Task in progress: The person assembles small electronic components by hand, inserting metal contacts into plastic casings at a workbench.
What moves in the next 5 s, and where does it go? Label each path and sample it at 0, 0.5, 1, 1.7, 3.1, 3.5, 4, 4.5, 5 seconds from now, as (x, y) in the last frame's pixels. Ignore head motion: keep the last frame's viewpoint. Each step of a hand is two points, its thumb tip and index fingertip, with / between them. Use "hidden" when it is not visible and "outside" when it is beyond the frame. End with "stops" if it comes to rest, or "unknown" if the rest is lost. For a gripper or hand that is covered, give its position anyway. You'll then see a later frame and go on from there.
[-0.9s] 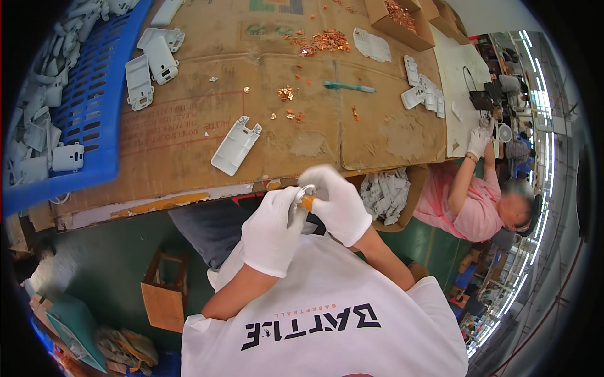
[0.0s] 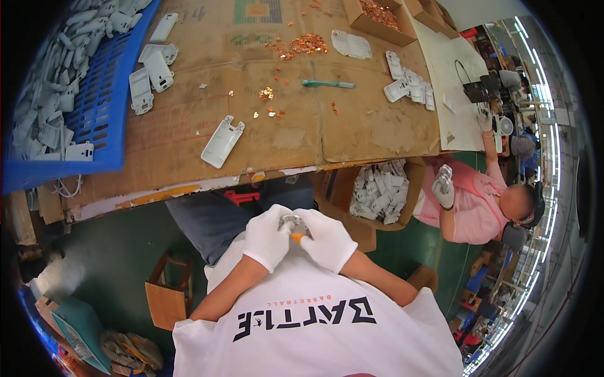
white plastic casing: (291, 224) (423, 81) (428, 82) (428, 82) hidden hidden hidden hidden hidden
white plastic casing: (141, 91) (139, 87) (174, 111) (183, 106) (296, 225) (293, 232) (299, 226) (405, 92) (414, 91)
white plastic casing: (159, 71) (159, 71) (159, 71) (159, 71) (159, 71) (159, 71) (159, 71) (183, 79) (185, 67)
left hand: (289, 224)/(290, 215) (166, 104)/(154, 78) (200, 130)/(194, 106) (184, 117)/(180, 108) (291, 230)/(288, 220) (286, 231)/(290, 225) (294, 228)/(296, 219) (189, 68)/(167, 50) (180, 83)/(164, 39)
right hand: (304, 233)/(296, 217) (419, 75)/(430, 69) (289, 61)/(284, 56) (281, 57)/(276, 55) (304, 226)/(296, 219) (305, 237)/(294, 224) (307, 230)/(299, 216) (408, 84)/(409, 80) (320, 67)/(310, 58)

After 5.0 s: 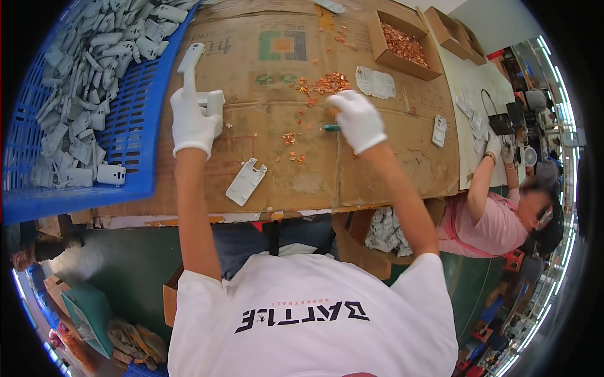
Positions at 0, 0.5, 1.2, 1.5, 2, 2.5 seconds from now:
white plastic casing: (212, 106) (217, 144) (252, 163) (284, 203) (310, 254) (311, 228)
left hand: (209, 117)/(191, 73) (206, 151)/(214, 141) (253, 155)/(245, 143) (285, 211)/(275, 193) (303, 254)/(305, 249) (304, 221)/(302, 206)
right hand: (345, 107)/(336, 98) (319, 107)/(314, 105) (263, 158)/(255, 149) (293, 197)/(289, 184) (315, 261)/(312, 252) (330, 216)/(324, 204)

